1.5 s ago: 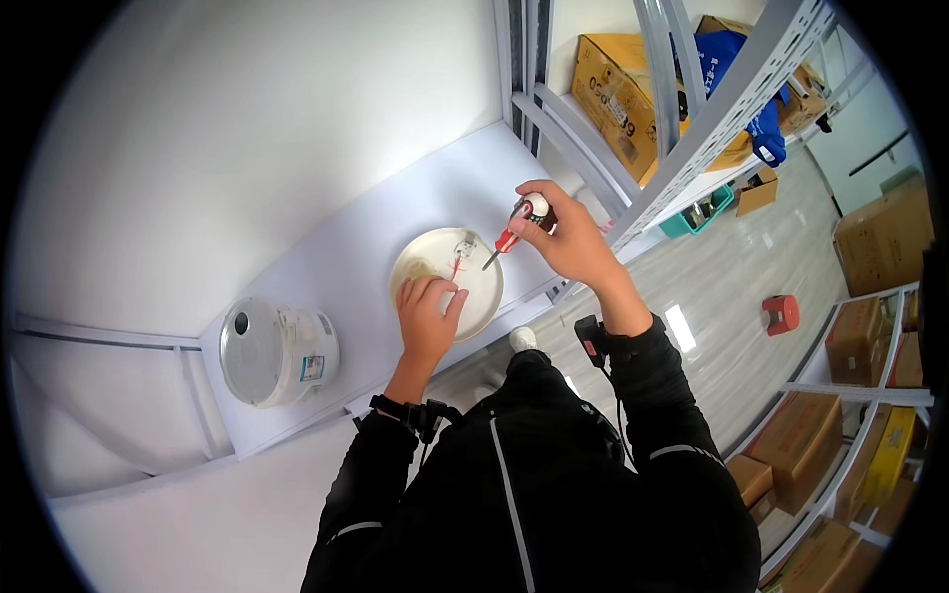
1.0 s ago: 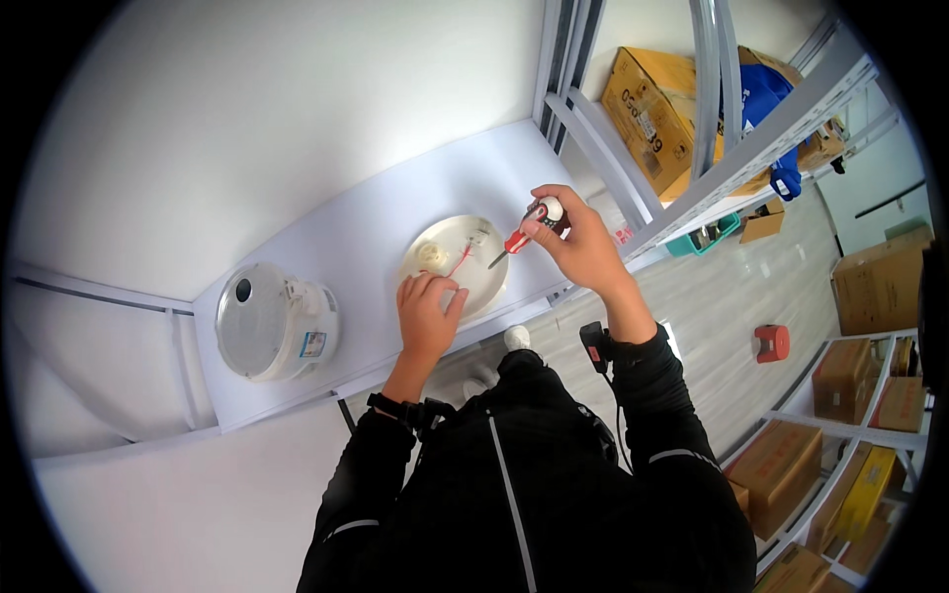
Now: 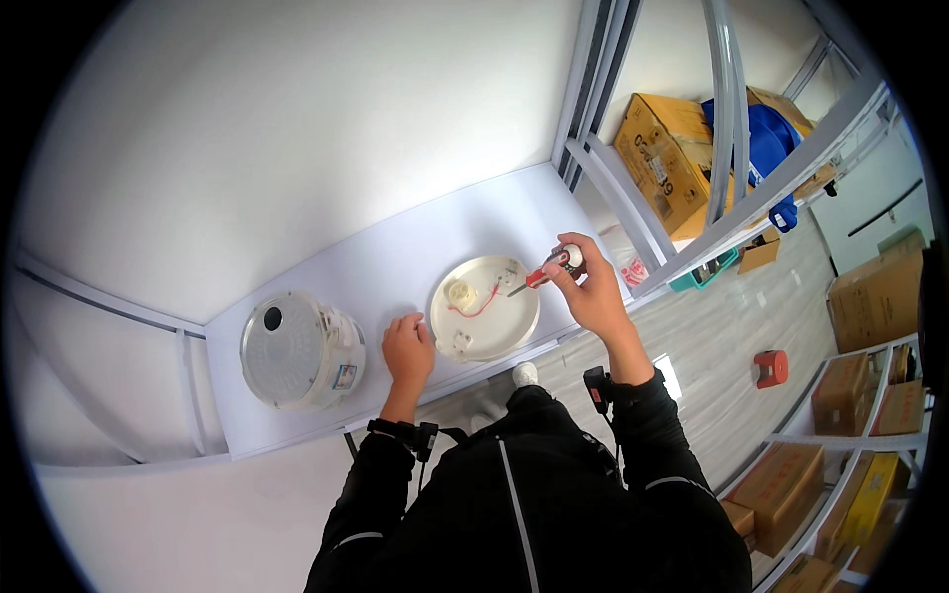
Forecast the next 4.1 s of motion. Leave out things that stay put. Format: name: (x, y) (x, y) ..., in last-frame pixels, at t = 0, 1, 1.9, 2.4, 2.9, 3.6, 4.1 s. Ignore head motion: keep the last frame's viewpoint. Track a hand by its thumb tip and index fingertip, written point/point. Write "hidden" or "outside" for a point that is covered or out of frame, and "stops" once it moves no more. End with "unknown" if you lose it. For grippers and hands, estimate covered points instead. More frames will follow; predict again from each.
red and white flag-pattern screwdriver: (546, 271) (535, 287) (524, 286) (528, 292) (517, 297) (642, 289) (666, 285)
short red wire: (477, 310) (495, 301) hidden hidden (392, 353) hidden hidden
left hand: (421, 326)/(419, 318) (488, 317)/(497, 310) (427, 336)/(424, 329) (439, 335)/(440, 325) (430, 330)/(430, 330) (579, 296)/(575, 296) (588, 320)/(589, 319)
right hand: (547, 268)/(558, 240) (533, 284)/(546, 254) (522, 285)/(535, 258) (527, 289)/(541, 264) (516, 298)/(527, 271) (646, 294)/(666, 276) (668, 290)/(687, 279)

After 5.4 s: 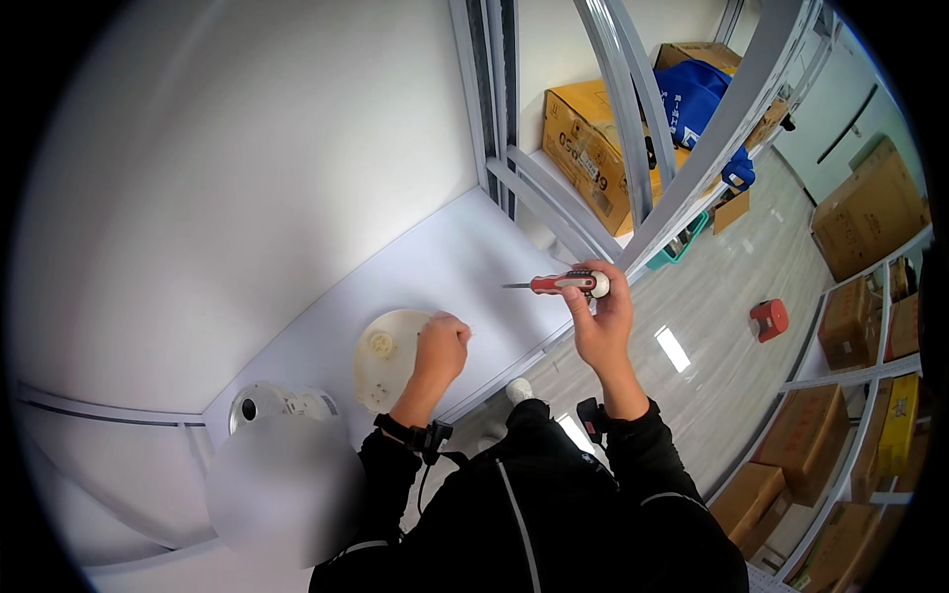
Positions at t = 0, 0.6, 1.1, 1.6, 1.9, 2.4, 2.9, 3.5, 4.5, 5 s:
red and white flag-pattern screwdriver: (560, 283) (580, 285) (578, 288) (545, 283) (489, 304) (443, 347) (443, 352) (429, 357) (455, 344) (460, 337)
short red wire: hidden hidden (509, 333) (480, 315) stops
left hand: (469, 332)/(467, 334) (514, 316)/(511, 305) (494, 307)/(494, 298) (461, 340)/(449, 318) (458, 375)/(442, 353) (455, 384)/(434, 356) (466, 386)/(440, 352) (467, 389)/(444, 349) (475, 386)/(454, 347) (475, 386)/(454, 347)
right hand: (563, 288)/(583, 263) (581, 290)/(603, 267) (579, 293)/(598, 270) (546, 287)/(563, 260) (489, 310)/(502, 279) (443, 358)/(445, 329) (441, 362)/(445, 334) (435, 361)/(422, 336) (464, 349)/(455, 327) (461, 344)/(466, 326)

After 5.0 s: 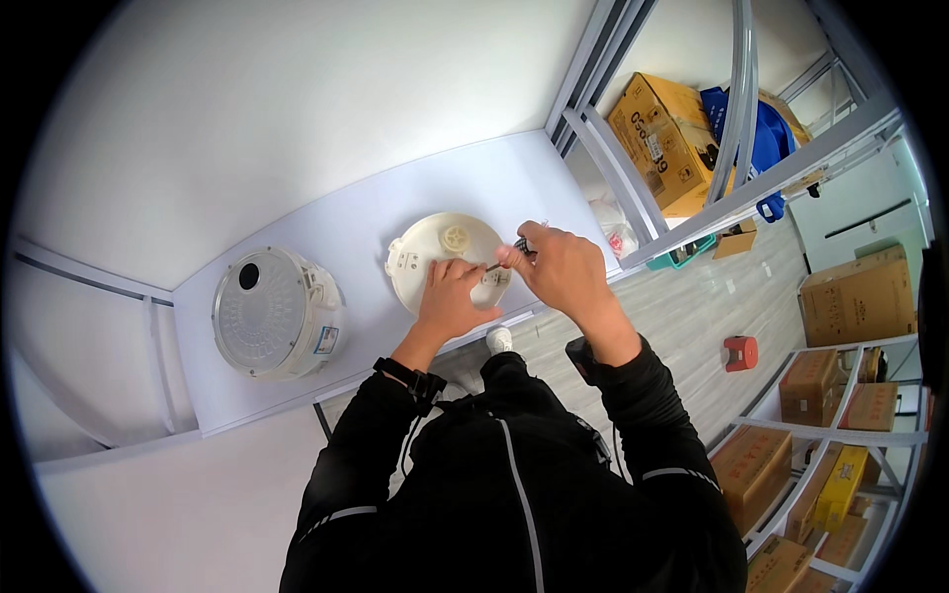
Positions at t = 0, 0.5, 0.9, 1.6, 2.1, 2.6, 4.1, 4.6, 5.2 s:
red and white flag-pattern screwdriver: (516, 251) (513, 259) (512, 263) (504, 265) (500, 274) (503, 270) (499, 275) (507, 283) (504, 290)
round white rice cooker lid: (448, 265) (448, 267) (447, 267) (447, 272) (445, 275) (444, 279) (442, 283) stops
left hand: (496, 313)/(484, 268) (494, 314)/(485, 268) (493, 314)/(484, 269) (491, 319)/(480, 274) (489, 321)/(480, 278) (487, 323)/(480, 280) (488, 295)/(480, 294) (479, 309)/(473, 305) (477, 316)/(468, 309)
right hand: (516, 258)/(526, 241) (506, 262)/(518, 235) (511, 263)/(515, 238) (505, 269)/(500, 240) (492, 274)/(495, 253) (499, 273)/(505, 252) (502, 276)/(497, 250) (504, 279)/(524, 260) (498, 295)/(504, 261)

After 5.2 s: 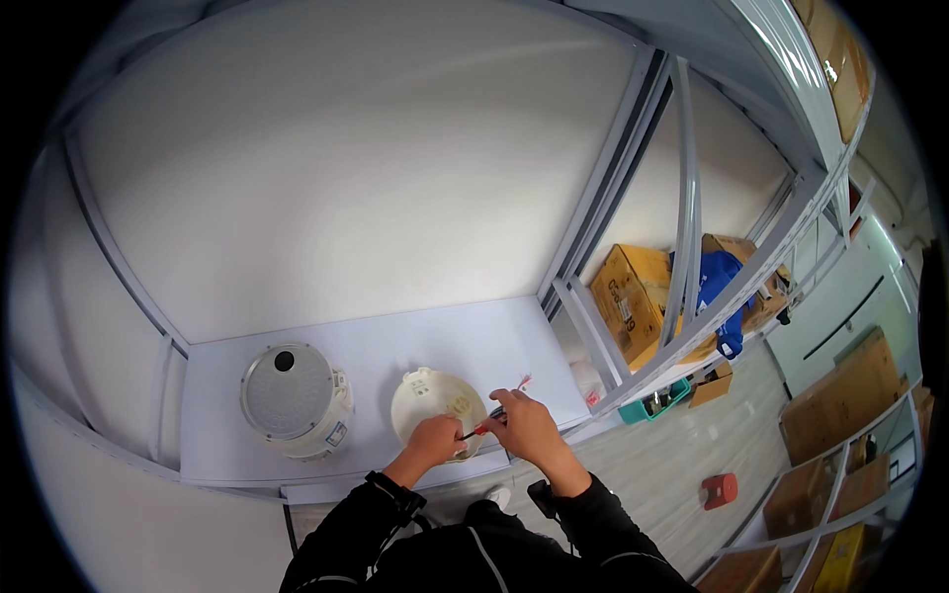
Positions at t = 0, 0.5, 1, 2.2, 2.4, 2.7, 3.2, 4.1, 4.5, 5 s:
red and white flag-pattern screwdriver: (491, 421) (482, 423) (484, 414) (603, 378) (601, 380) (587, 377) (550, 381) (488, 404) (486, 413) (474, 417)
round white rice cooker lid: (439, 414) (438, 414) (441, 415) (480, 404) (480, 404) (480, 404) (452, 408) (435, 414) stops
left hand: (463, 447)/(456, 440) (461, 448)/(454, 442) (453, 438)/(447, 431) (509, 404)/(509, 393) (507, 406)/(506, 393) (482, 405)/(468, 389) (462, 421)/(431, 411) (461, 440)/(452, 418) (460, 445)/(456, 421) (458, 447)/(459, 425)
right hand: (486, 424)/(493, 398) (485, 432)/(477, 407) (485, 424)/(486, 399) (604, 392)/(609, 367) (603, 391)/(605, 368) (590, 388)/(589, 365) (556, 391)/(554, 367) (494, 413)/(488, 393) (480, 417)/(487, 394) (474, 421)/(477, 403)

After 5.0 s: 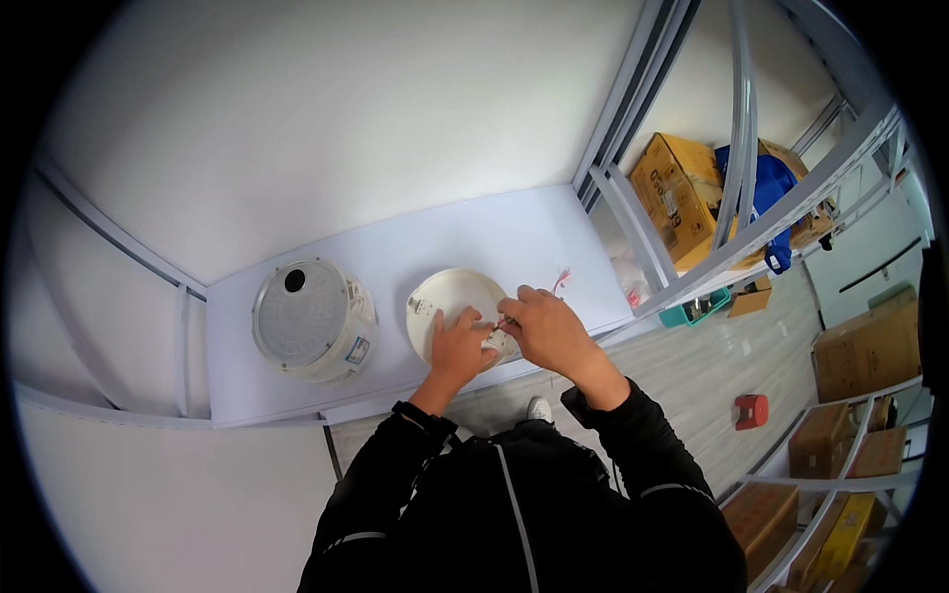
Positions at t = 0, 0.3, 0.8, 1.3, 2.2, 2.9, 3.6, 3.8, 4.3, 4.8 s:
left hand: (492, 353)/(493, 328) (492, 355)/(492, 330) (488, 354)/(492, 334) (487, 352)/(491, 336) (484, 354)/(487, 335) (487, 356)/(486, 335) (488, 342)/(483, 336) (488, 340)/(483, 334) (490, 333)/(483, 325) (488, 330)/(481, 322)
right hand: (507, 326)/(510, 305) (521, 326)/(521, 304) (523, 329)/(519, 300) (515, 335)/(505, 298) (513, 327)/(516, 304) (501, 331)/(502, 296) (513, 327)/(517, 292) (502, 332)/(499, 299) (504, 330)/(498, 296) (516, 319)/(517, 283)

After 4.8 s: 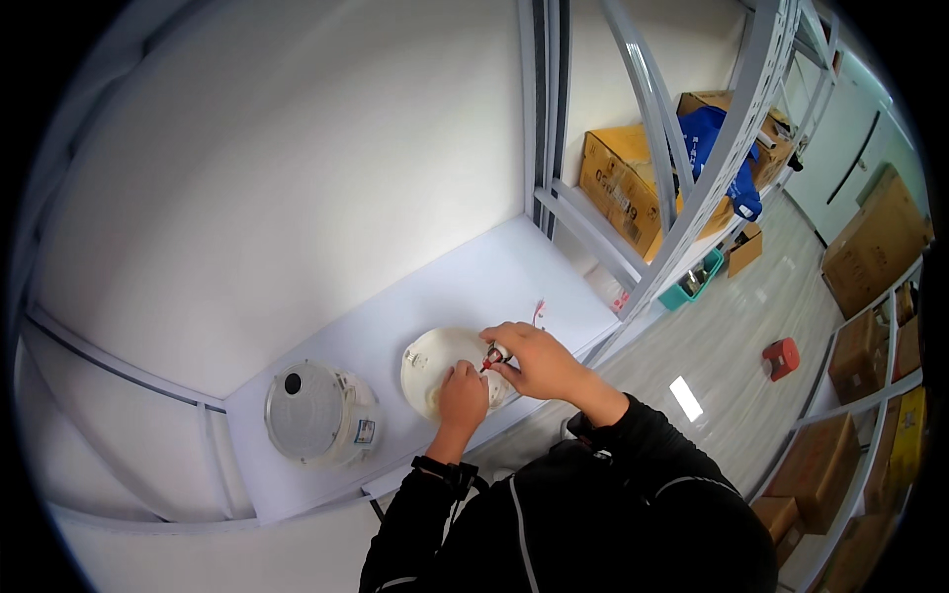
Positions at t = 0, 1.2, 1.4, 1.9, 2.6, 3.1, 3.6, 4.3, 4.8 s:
red and white flag-pattern screwdriver: (494, 357) (591, 283) (589, 279) (565, 287) (500, 361) (490, 372) (489, 372) (489, 371) (495, 367)
round white rice cooker lid: (452, 375) (478, 354) (478, 354) (475, 352) (448, 373) stops
left hand: (484, 378)/(476, 373) (534, 338)/(530, 327) (531, 338)/(527, 325) (494, 367)/(486, 357) (499, 416)/(474, 387) (498, 409)/(481, 380) stops
right hand: (495, 367)/(485, 335) (595, 293)/(589, 259) (592, 288)/(588, 257) (571, 294)/(560, 266) (508, 370)/(493, 341) (496, 381)/(485, 353) (491, 380)/(483, 354) (488, 381)/(486, 351) (489, 376)/(501, 356)

